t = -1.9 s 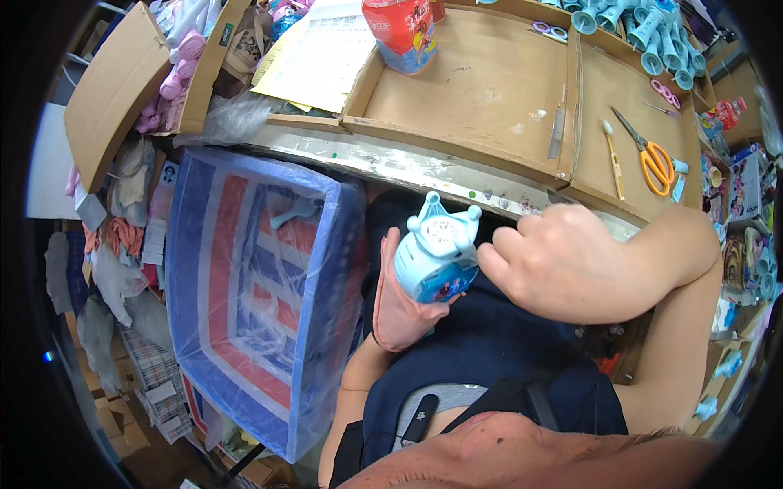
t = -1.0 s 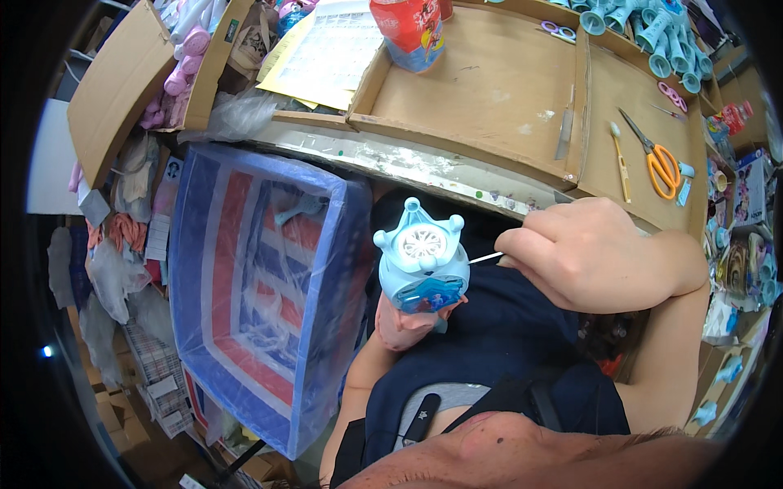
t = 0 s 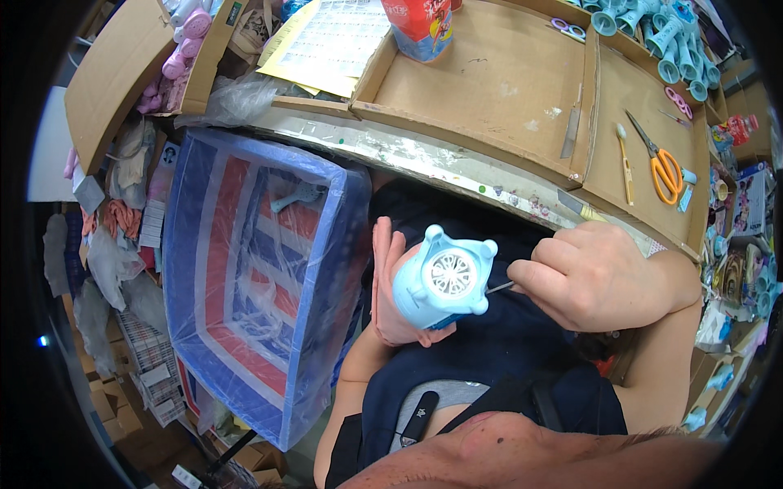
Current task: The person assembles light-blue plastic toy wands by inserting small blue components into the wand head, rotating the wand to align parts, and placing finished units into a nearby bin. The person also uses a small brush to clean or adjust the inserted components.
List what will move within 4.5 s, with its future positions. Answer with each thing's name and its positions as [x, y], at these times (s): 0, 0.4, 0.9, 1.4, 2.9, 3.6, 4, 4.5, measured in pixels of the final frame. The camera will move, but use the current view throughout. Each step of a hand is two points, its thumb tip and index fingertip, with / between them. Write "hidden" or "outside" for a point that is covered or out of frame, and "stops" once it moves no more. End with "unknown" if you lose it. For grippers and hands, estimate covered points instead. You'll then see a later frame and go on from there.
light-blue toy wand with crown: [437, 286] [456, 250] [460, 257] [459, 254] [421, 241] [418, 236] [413, 236] [411, 222]
blue star-shaped cover: [445, 322] [472, 269] [488, 273] [486, 272] [415, 215] [430, 225] [405, 210] [437, 211]
metal tweezers: [500, 287] hidden hidden hidden [444, 234] [452, 240] [445, 247] [444, 284]
left hand: [449, 316]/[420, 244] [473, 295]/[466, 261] [478, 297]/[480, 281] [475, 293]/[473, 281] [433, 251]/[441, 251] [435, 244]/[432, 240] [408, 234]/[441, 244] [418, 248]/[442, 232]
right hand: [534, 287]/[536, 274] [523, 257]/[524, 242] [510, 250]/[503, 237] [506, 247]/[504, 238] [449, 244]/[445, 256] [454, 242]/[452, 259] [449, 256]/[440, 273] [441, 257]/[429, 277]

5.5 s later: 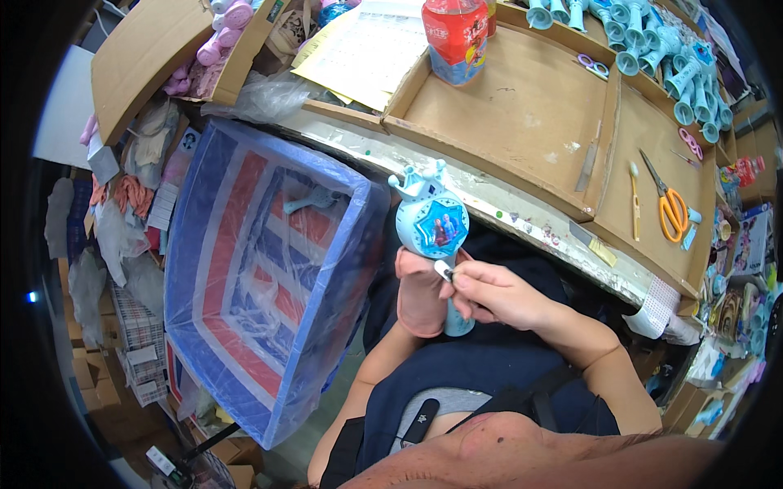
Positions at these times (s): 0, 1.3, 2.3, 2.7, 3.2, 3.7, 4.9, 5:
light-blue toy wand with crown: [437, 248] [439, 240] [446, 223] [449, 244] [446, 241] [430, 230] [453, 243] [454, 244]
blue star-shaped cover: [440, 227] [469, 251] [492, 239] [572, 141] [558, 140] stops
metal tweezers: [447, 273] hidden [516, 219] [561, 205] [605, 191] [638, 180] stops
left hand: [452, 256]/[458, 262] [468, 252]/[453, 250] [458, 243]/[437, 211] [414, 218]/[466, 267] [416, 227]/[463, 258] [441, 208]/[411, 189] [449, 212]/[405, 180] [452, 213]/[411, 182]
right hand: [461, 270]/[445, 286] [484, 259]/[476, 281] [513, 226]/[504, 233] [571, 156]/[577, 141] [623, 167]/[627, 161] [464, 290]/[475, 266] [463, 318]/[460, 289] [463, 318]/[460, 289]

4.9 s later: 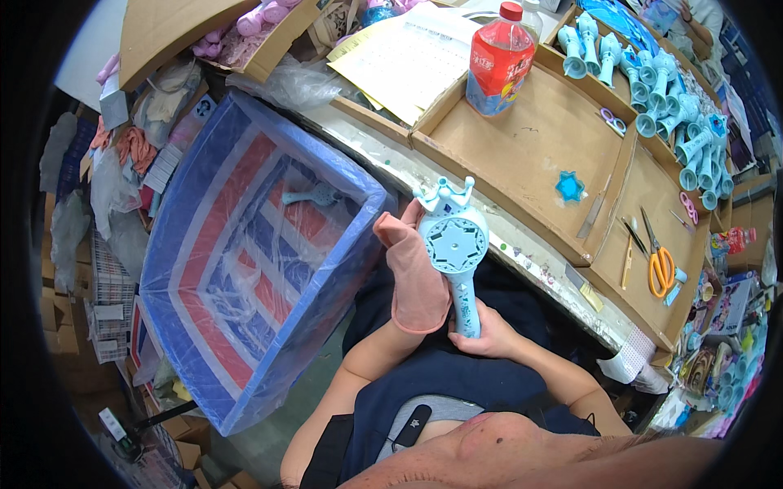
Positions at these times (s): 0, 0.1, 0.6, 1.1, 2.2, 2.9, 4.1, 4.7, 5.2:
light-blue toy wand with crown: [458, 267] [458, 267] [503, 175] [482, 157] stops
blue star-shaped cover: [569, 187] [569, 187] [569, 187] [565, 180] [492, 290] [492, 304] [485, 303] stops
yellow toothbrush: [629, 254] [629, 254] [629, 254] [629, 254] [637, 236] [536, 282] [552, 261] [523, 293] [523, 292]
left hand: [464, 237]/[426, 198] [466, 239]/[431, 200] [460, 249]/[451, 225] [450, 258]/[475, 270] [468, 258]/[508, 264] [471, 268]/[504, 276] [465, 257]/[494, 276] [486, 282]/[488, 267] [481, 283]/[485, 267]
right hand: [450, 340]/[451, 311] [449, 339]/[450, 311] [474, 239]/[462, 238] [551, 190]/[572, 171] [632, 245]/[626, 245] [548, 288]/[559, 285] [557, 277]/[572, 275] [529, 299]/[540, 296] [528, 299]/[538, 296]

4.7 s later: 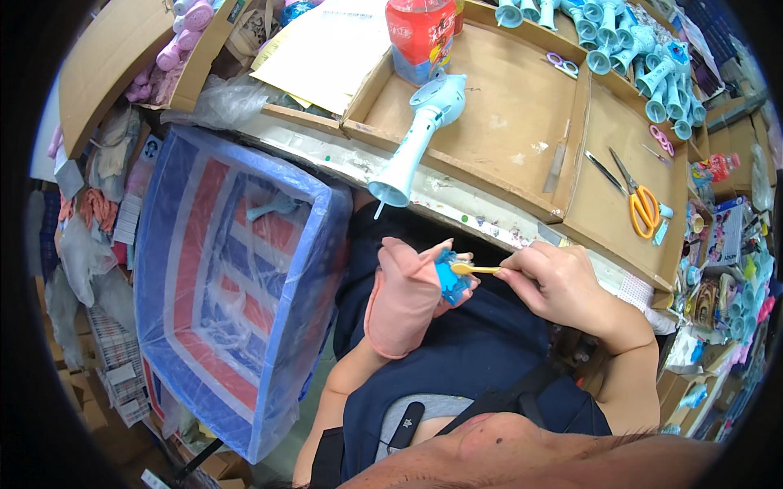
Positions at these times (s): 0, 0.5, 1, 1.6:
yellow toothbrush: [487, 270] [488, 268] [523, 241] [483, 265]
left hand: [451, 262]/[452, 243] [446, 264]/[450, 244] [403, 250]/[447, 246] [447, 257]/[460, 267]
right hand: [500, 271]/[511, 267] [499, 271]/[510, 266] [544, 244]/[544, 233] [504, 262]/[497, 256]

